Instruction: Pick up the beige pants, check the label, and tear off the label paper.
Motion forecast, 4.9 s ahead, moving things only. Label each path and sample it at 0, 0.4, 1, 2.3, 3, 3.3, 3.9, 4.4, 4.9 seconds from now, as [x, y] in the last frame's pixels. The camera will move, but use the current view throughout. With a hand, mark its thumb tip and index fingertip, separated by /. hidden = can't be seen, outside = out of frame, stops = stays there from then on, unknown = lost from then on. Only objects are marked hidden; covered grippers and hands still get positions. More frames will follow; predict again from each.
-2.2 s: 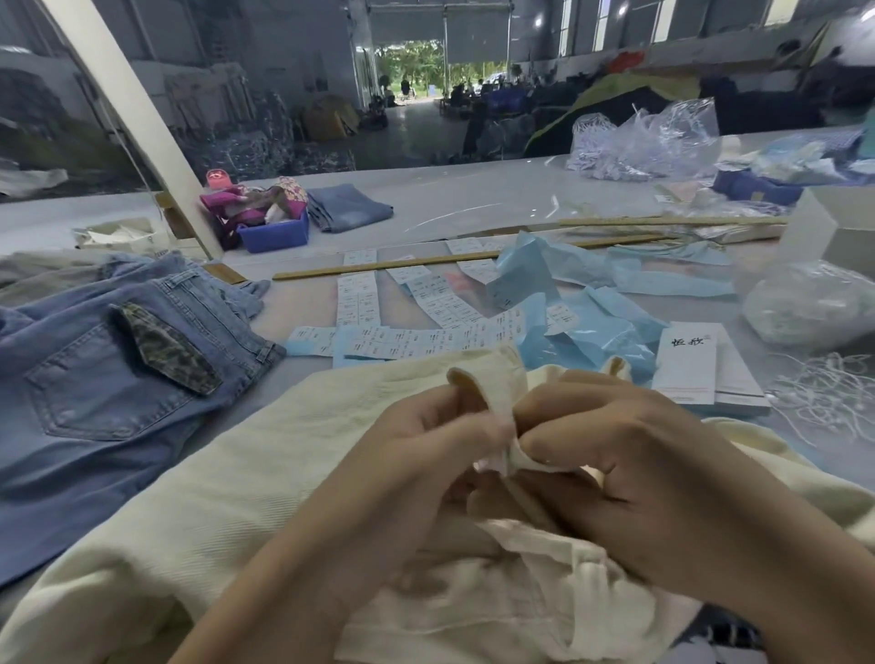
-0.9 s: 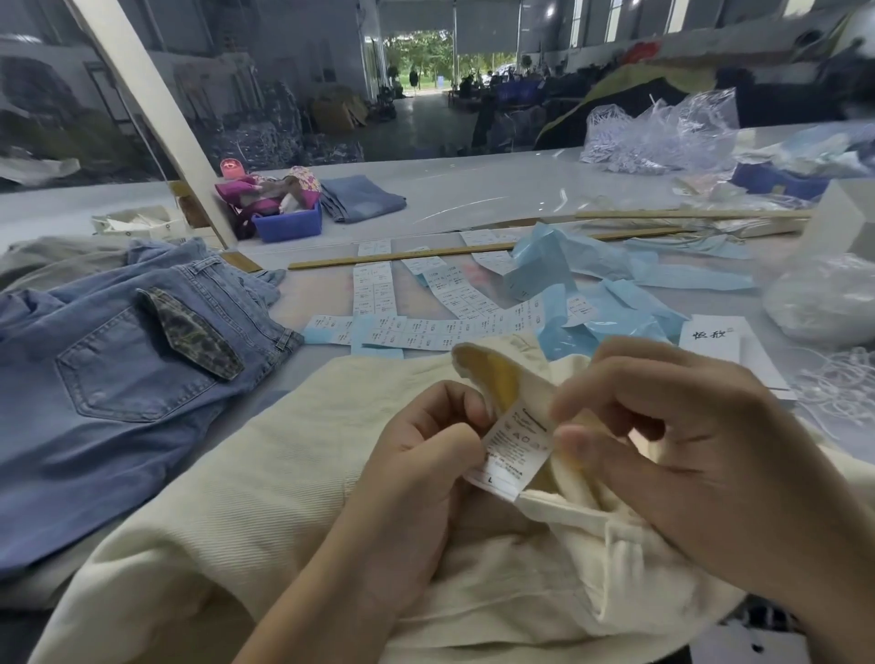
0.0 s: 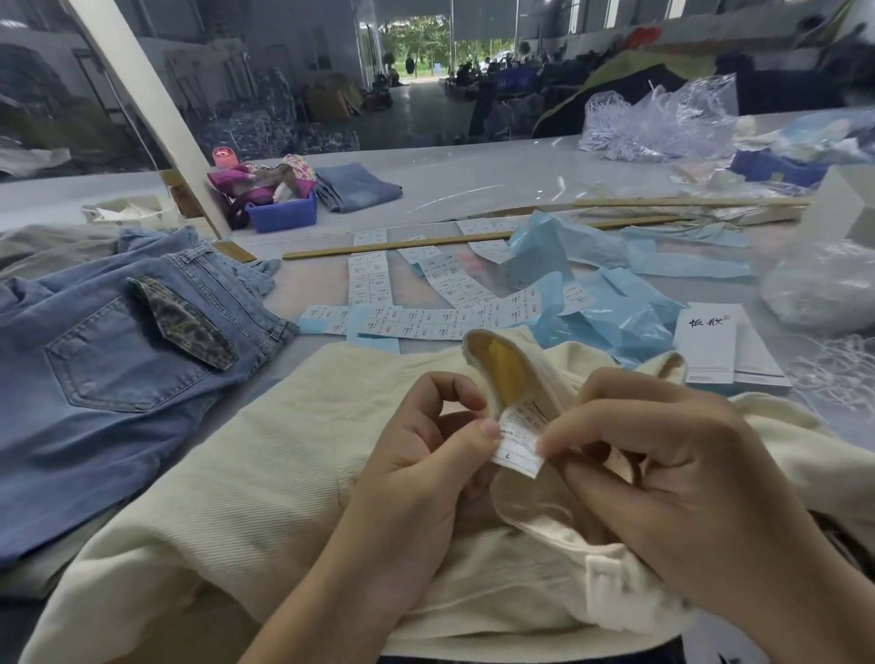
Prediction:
beige pants: [424, 520] [421, 520] [455, 451] [547, 451] stops
blue strip of white stickers: [454, 323] [454, 323] [454, 323] [439, 312] [446, 310] [452, 313] [460, 266] [496, 243] [496, 243]
long twisted blue sticker strip: [563, 277] [563, 277] [563, 277] [563, 277] [563, 277] [563, 277] [574, 285] [584, 269] [564, 276]
left hand: [499, 431]/[491, 420] [518, 437]/[510, 419] [577, 437]/[549, 411] [419, 345]/[393, 323] [430, 341]/[424, 325] [422, 344]/[409, 330] [524, 318]/[515, 324] [555, 263]/[540, 254] [494, 311]/[481, 268]
right hand: [553, 468]/[539, 482] [569, 456]/[562, 470] [601, 187]/[579, 186] [449, 347]/[454, 340] [447, 323]/[449, 319] [489, 336]/[500, 332] [600, 320]/[608, 302] [544, 327]/[532, 322] [602, 322]/[615, 318]

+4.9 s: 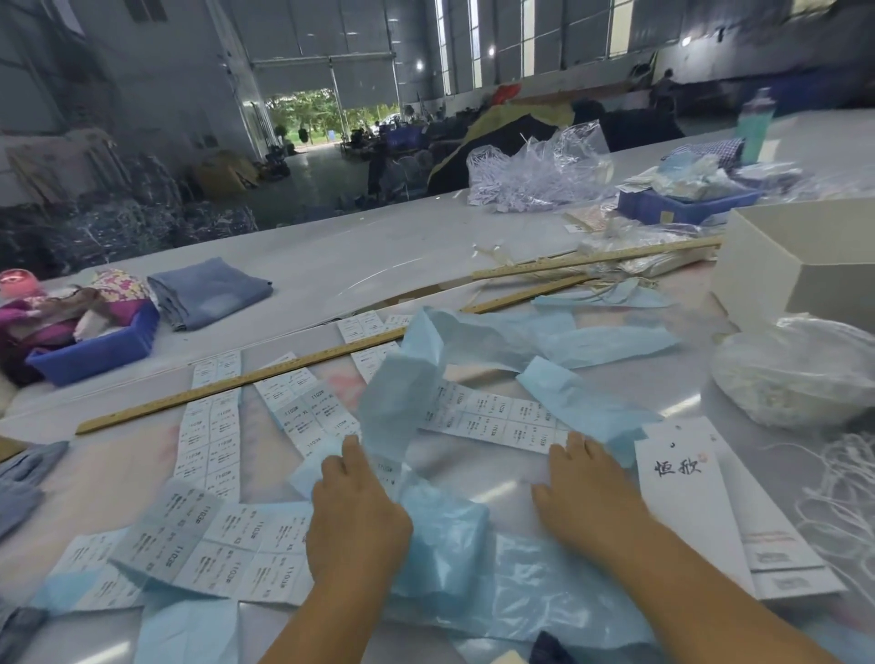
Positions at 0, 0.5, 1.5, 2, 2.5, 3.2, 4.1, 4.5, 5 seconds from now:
long twisted blue sticker strip: [472, 413] [473, 432] [463, 455] [453, 446] [416, 429] [426, 448] [429, 438] stops
left hand: [379, 497]/[348, 431] [499, 497]/[492, 498] [496, 485]/[466, 485] [446, 466]/[445, 488] [420, 487]/[423, 487] [449, 465]/[442, 479] [439, 461]/[435, 486] [417, 451]/[421, 474] [425, 454]/[432, 477]
right hand: [538, 475]/[553, 455] [534, 487]/[532, 476] [534, 490]/[528, 486] [504, 462]/[502, 436] [447, 457]/[451, 431] [460, 491]/[439, 474] [473, 487]/[440, 479] [487, 486]/[451, 477] [485, 485]/[455, 487]

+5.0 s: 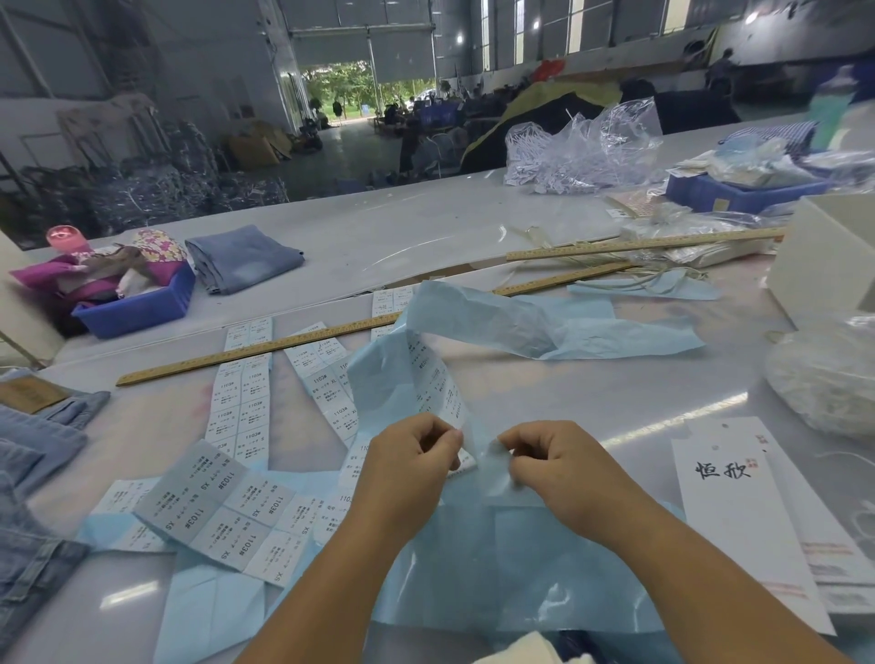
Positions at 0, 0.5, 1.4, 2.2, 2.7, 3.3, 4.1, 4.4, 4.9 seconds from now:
small white size sticker: [461, 459] [441, 402] [848, 414] [756, 508] [771, 512] [830, 502] [800, 490] [801, 496] [788, 501]
white hang tag with calligraphy: [742, 520] [742, 520] [742, 520] [742, 520] [772, 551] [745, 475] [787, 471] [792, 482] [780, 490]
left hand: [456, 431]/[462, 454] [421, 402]/[433, 410] [783, 397]/[825, 392] [691, 488]/[684, 505] [710, 503]/[716, 513] [689, 450]/[702, 468] [726, 450]/[733, 471] [739, 453]/[743, 482] [795, 487]/[799, 482]
right hand: [515, 468]/[485, 466] [551, 458]/[519, 459] [842, 437]/outside [784, 512]/[790, 542] [799, 524]/[839, 564] [860, 515]/outside [816, 500]/[826, 522] [819, 509]/[856, 551] [802, 500]/[838, 559]

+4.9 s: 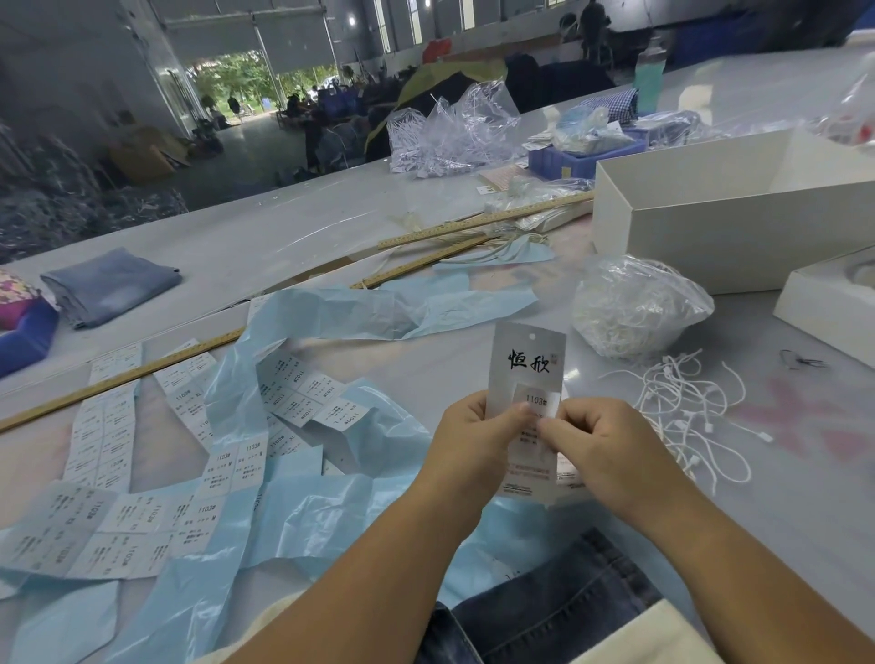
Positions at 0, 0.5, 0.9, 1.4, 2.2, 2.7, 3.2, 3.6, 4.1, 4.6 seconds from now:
small white size sticker: [530, 418] [550, 445] [558, 474] [545, 462] [558, 473] [576, 449] outside hidden hidden hidden
white hang tag with calligraphy: [524, 411] [562, 445] [609, 469] [587, 467] [582, 510] [649, 506] hidden hidden hidden hidden
white tag string: hidden hidden [676, 404] [676, 381] [641, 399] [588, 383] [455, 637] hidden hidden hidden
left hand: [531, 406]/[541, 402] [534, 398]/[549, 416] [549, 421]/[564, 426] [535, 423]/[525, 400] [545, 423]/[581, 426] [559, 404]/[592, 413] [410, 541]/[446, 640] unknown
right hand: [538, 415]/[563, 454] [597, 390]/[610, 431] [657, 442]/[646, 436] [692, 352]/[679, 359] [633, 414]/[639, 364] [617, 372]/[583, 366] outside unknown

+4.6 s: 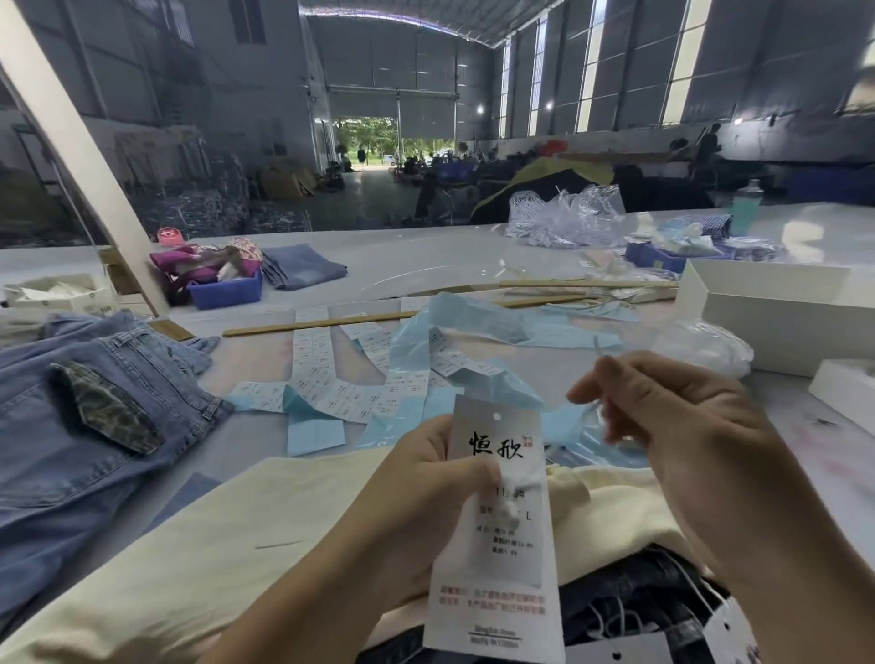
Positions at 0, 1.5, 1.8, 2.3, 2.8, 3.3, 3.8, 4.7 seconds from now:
beige pants: [396, 561] [396, 561] [396, 561] [396, 561] [396, 561] [396, 561] [396, 561] [351, 556]
small white size sticker: [505, 527] hidden hidden [490, 607] [539, 635] [551, 626] [615, 657] hidden
white hang tag with calligraphy: [496, 530] [512, 571] [485, 562] [483, 573] [525, 616] [543, 609] [587, 623] [554, 614]
white tag string: [597, 353] [504, 482] [506, 490] [513, 471] [517, 474] [535, 472] [522, 491] [503, 475]
left hand: [499, 483]/[514, 445] [501, 498]/[514, 486] [513, 494]/[515, 494] [490, 460]/[488, 488] [517, 442]/[513, 479] [509, 437]/[517, 476] [515, 472]/[520, 493] [478, 485]/[519, 473]
right hand: [603, 358]/[568, 388] [492, 478]/[511, 513] [494, 490]/[501, 527] [512, 434]/[506, 470] [503, 491]/[520, 513] [534, 488]/[556, 517] [522, 505]/[526, 525] [507, 489]/[504, 504]

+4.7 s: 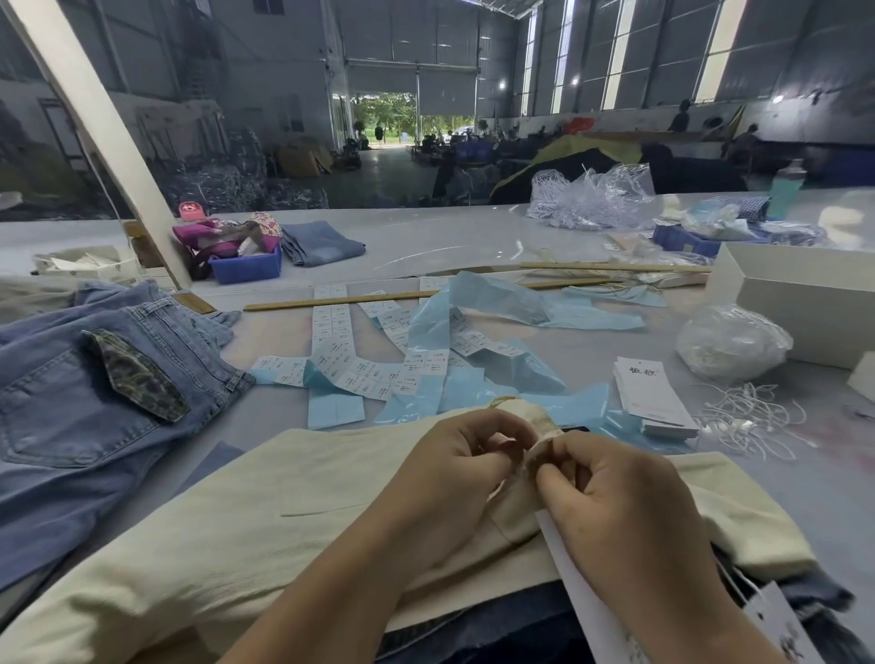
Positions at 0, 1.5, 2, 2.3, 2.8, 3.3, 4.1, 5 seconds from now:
small white size sticker: hidden hidden [556, 568] [565, 580] [621, 554] [618, 545] [612, 529] hidden
white hang tag with calligraphy: [585, 596] [628, 606] [544, 556] [553, 561] [607, 560] [610, 555] [595, 540] [574, 539]
white tag string: [533, 455] [543, 465] [554, 429] [545, 434] [543, 439] [538, 449] [522, 426] [501, 430]
left hand: [506, 463]/[551, 453] [535, 465]/[548, 473] [490, 423]/[499, 439] [478, 384]/[485, 391] [540, 430]/[556, 440] [529, 450]/[535, 471] [495, 418]/[505, 432] [495, 418]/[495, 450]
right hand: [538, 469]/[534, 484] [542, 465]/[552, 481] [571, 413]/[559, 432] [558, 446]/[542, 435] [549, 441]/[533, 378] [548, 436]/[540, 380] [525, 420]/[525, 418] [506, 429]/[498, 421]

